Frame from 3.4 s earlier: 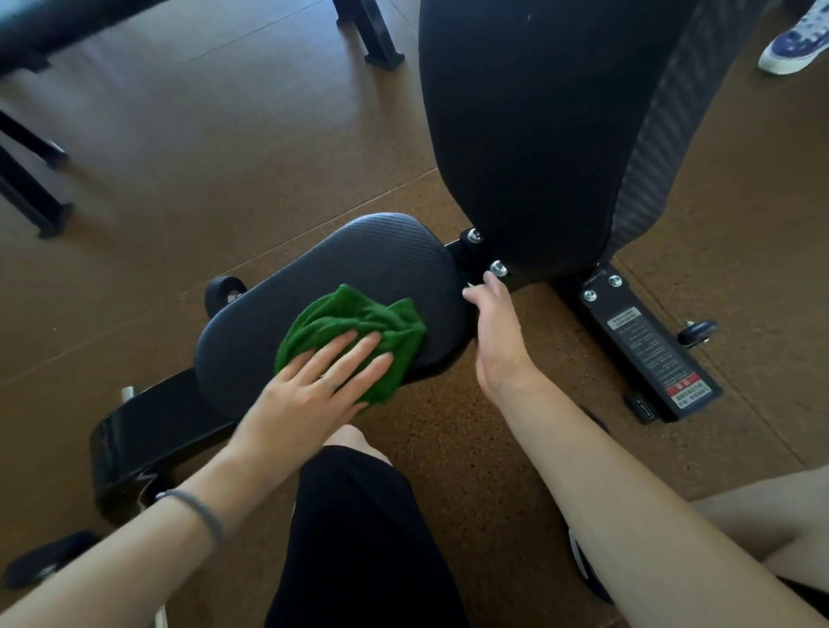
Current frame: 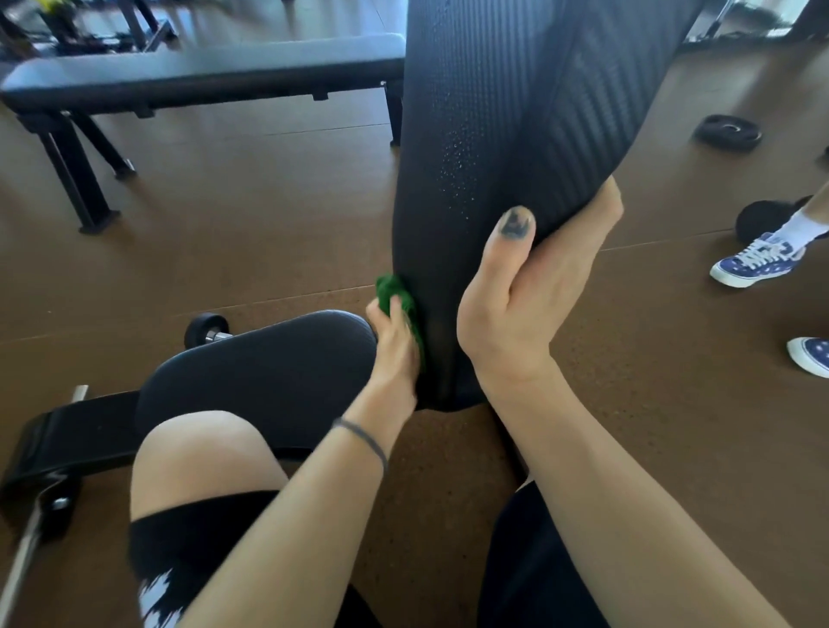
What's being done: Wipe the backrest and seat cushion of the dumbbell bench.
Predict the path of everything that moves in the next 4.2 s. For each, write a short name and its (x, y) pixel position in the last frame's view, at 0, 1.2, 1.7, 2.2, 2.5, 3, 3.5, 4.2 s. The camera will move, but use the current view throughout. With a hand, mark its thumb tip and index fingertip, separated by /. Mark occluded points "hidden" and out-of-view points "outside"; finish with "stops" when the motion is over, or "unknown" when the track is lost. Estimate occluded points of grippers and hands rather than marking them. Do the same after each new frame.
green cleaning cloth: hidden (408, 187) (444, 106) outside outside outside outside (403, 127)

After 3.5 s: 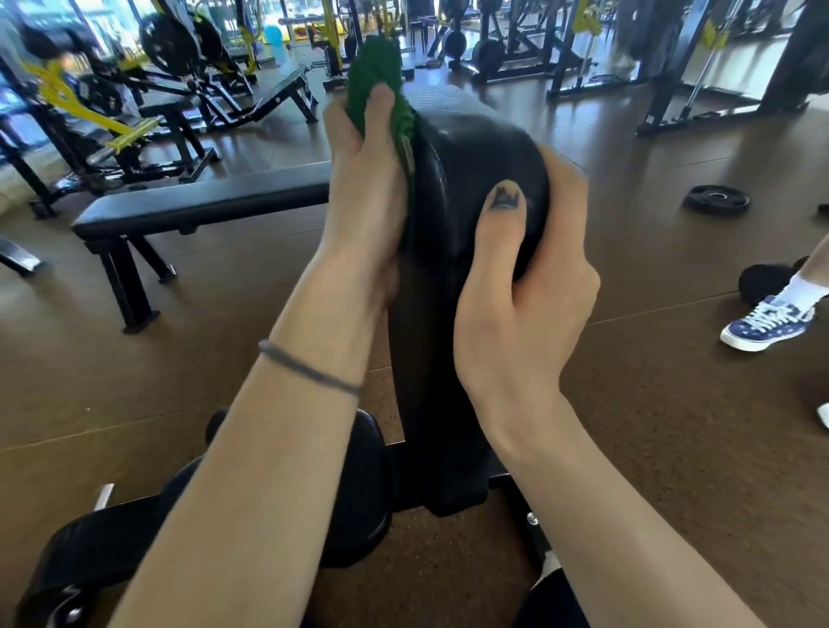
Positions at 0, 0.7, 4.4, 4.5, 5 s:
green cleaning cloth: (382, 91) (378, 276) (395, 343) (396, 363) outside
left hand: (387, 88)/(387, 88) (388, 274)/(394, 277) (386, 328)/(395, 333) (383, 336)/(397, 340) outside

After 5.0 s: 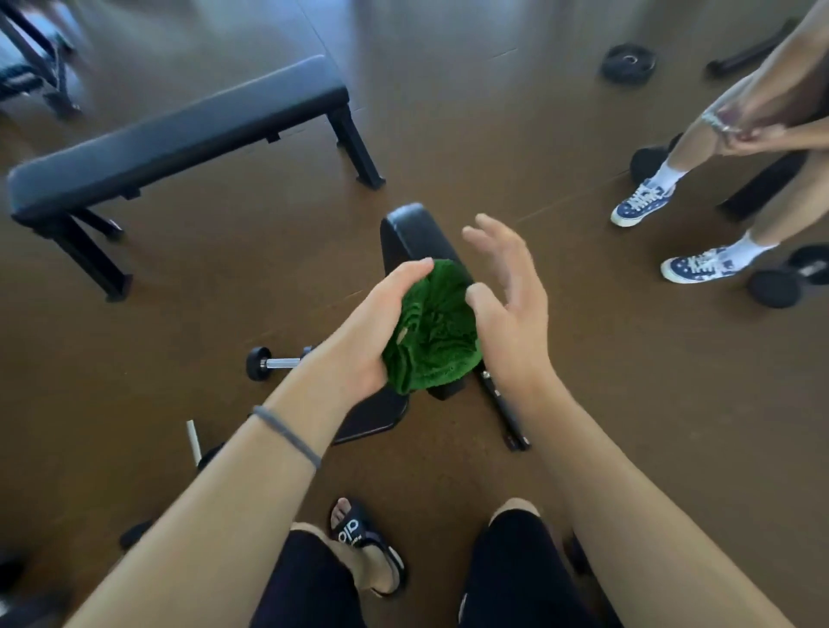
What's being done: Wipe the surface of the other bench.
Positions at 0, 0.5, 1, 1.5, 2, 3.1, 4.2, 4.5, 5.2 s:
green cleaning cloth: (433, 326) (519, 248) (487, 143) (484, 75) outside outside (321, 78) (318, 76) (320, 71)
left hand: (433, 271)/(459, 287) (518, 203)/(544, 224) (459, 116)/(479, 127) (457, 49)/(465, 60) outside outside (297, 86)/(294, 87) stops
right hand: (471, 298)/(473, 225) (552, 231)/(532, 210) (522, 133)/(526, 131) (509, 48)/(500, 50) outside outside (311, 86)/(306, 80) (305, 78)/(299, 73) (312, 70)/(310, 61)

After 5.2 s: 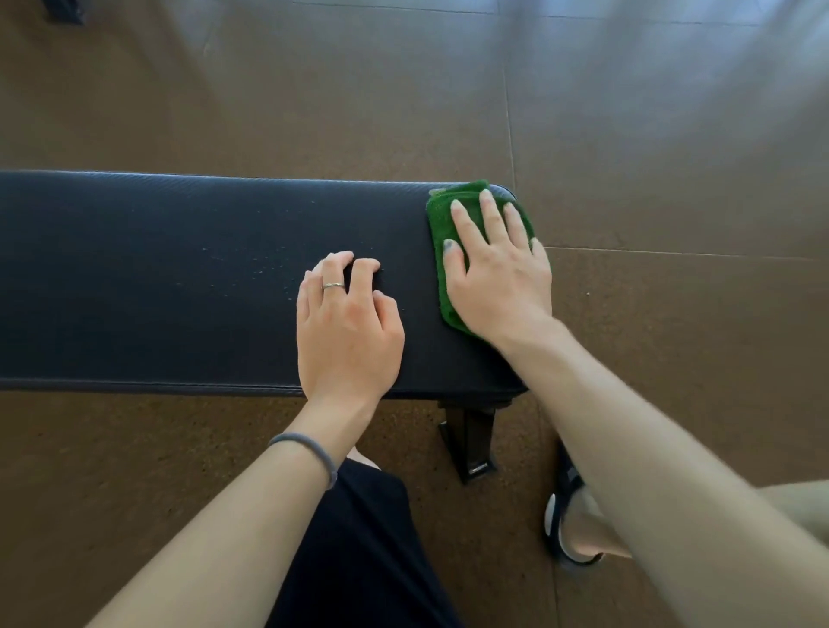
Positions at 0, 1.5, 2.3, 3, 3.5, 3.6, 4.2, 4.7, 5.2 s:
green cleaning cloth: (477, 253) (497, 263) (451, 318) (455, 346) (385, 331) (358, 298) (462, 225) (411, 269) (361, 291)
left hand: (368, 293)/(363, 272) (374, 291)/(366, 275) (299, 291)/(300, 280) (250, 283)/(258, 274) (231, 288)/(248, 284) (227, 287)/(243, 278) (231, 289)/(244, 275) (229, 289)/(245, 278) (224, 290)/(243, 278)
right hand: (455, 245)/(465, 204) (493, 264)/(517, 227) (386, 332)/(391, 285) (407, 387)/(383, 338) (322, 351)/(298, 310) (291, 307)/(268, 274) (403, 197)/(403, 171) (345, 253)/(334, 217) (296, 284)/(279, 245)

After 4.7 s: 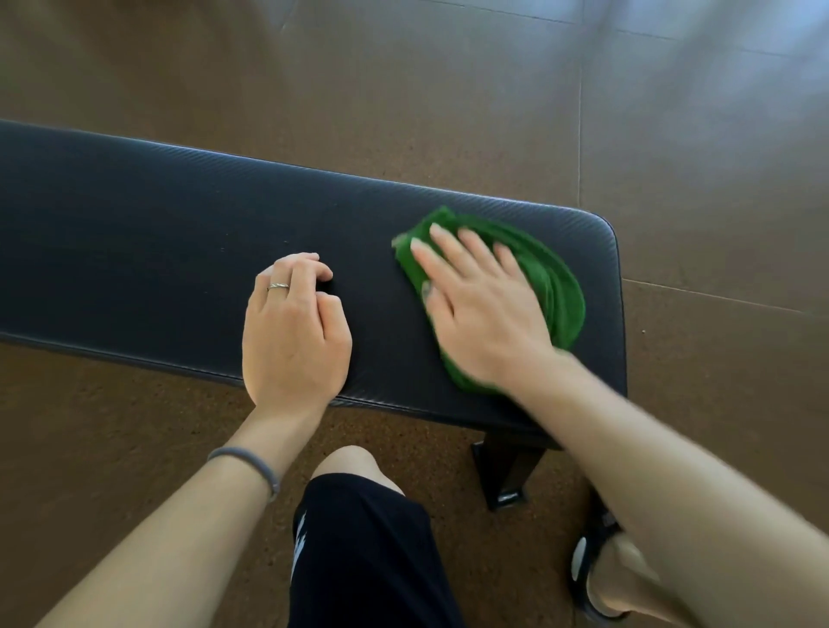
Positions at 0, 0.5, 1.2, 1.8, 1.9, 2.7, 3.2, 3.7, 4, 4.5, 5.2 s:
green cleaning cloth: (495, 291) (441, 308) (344, 267) (347, 321) (378, 347) (248, 275) (232, 222) (281, 187) (318, 227) (351, 215) (300, 186)
left hand: (312, 289)/(324, 276) (307, 288)/(322, 276) (192, 295)/(205, 286) (143, 280)/(169, 278) (110, 279)/(130, 278) (104, 276)/(124, 276) (99, 280)/(118, 277) (107, 278)/(120, 276) stops
right hand: (429, 265)/(420, 224) (377, 292)/(363, 247) (293, 301)/(270, 259) (298, 366)/(266, 323) (335, 399)/(300, 355) (189, 292)/(171, 254) (189, 220)/(173, 191) (209, 163)/(213, 134) (256, 214)/(239, 186) (300, 206)/(288, 181) (236, 167)/(256, 149)

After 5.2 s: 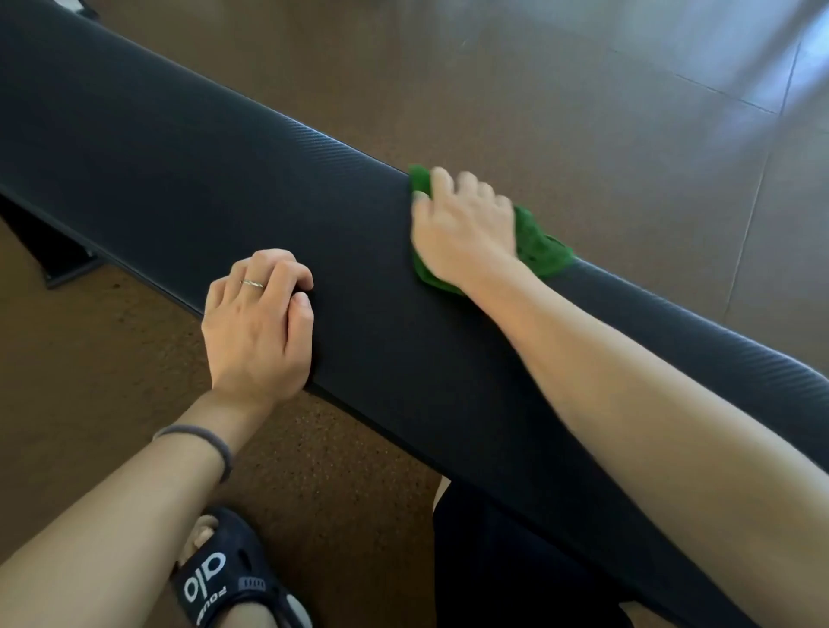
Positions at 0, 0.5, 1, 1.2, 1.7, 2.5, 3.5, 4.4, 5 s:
green cleaning cloth: (482, 236) (463, 253) (403, 359) (434, 388) (343, 320) (337, 339) (229, 269) (308, 172) (246, 235)
left hand: (292, 291)/(301, 288) (290, 292)/(300, 288) (287, 286)/(299, 288) (253, 260)/(259, 265) (184, 224)/(198, 222) (143, 170)/(168, 191) (128, 161)/(151, 182) (120, 158)/(143, 169) (70, 145)/(85, 149)
right hand: (432, 203)/(449, 186) (407, 245)/(414, 203) (336, 377)/(340, 316) (379, 427)/(386, 354) (286, 325)/(311, 268) (282, 357)/(291, 295) (179, 261)/(182, 220) (264, 166)/(278, 134) (188, 217)/(198, 179)

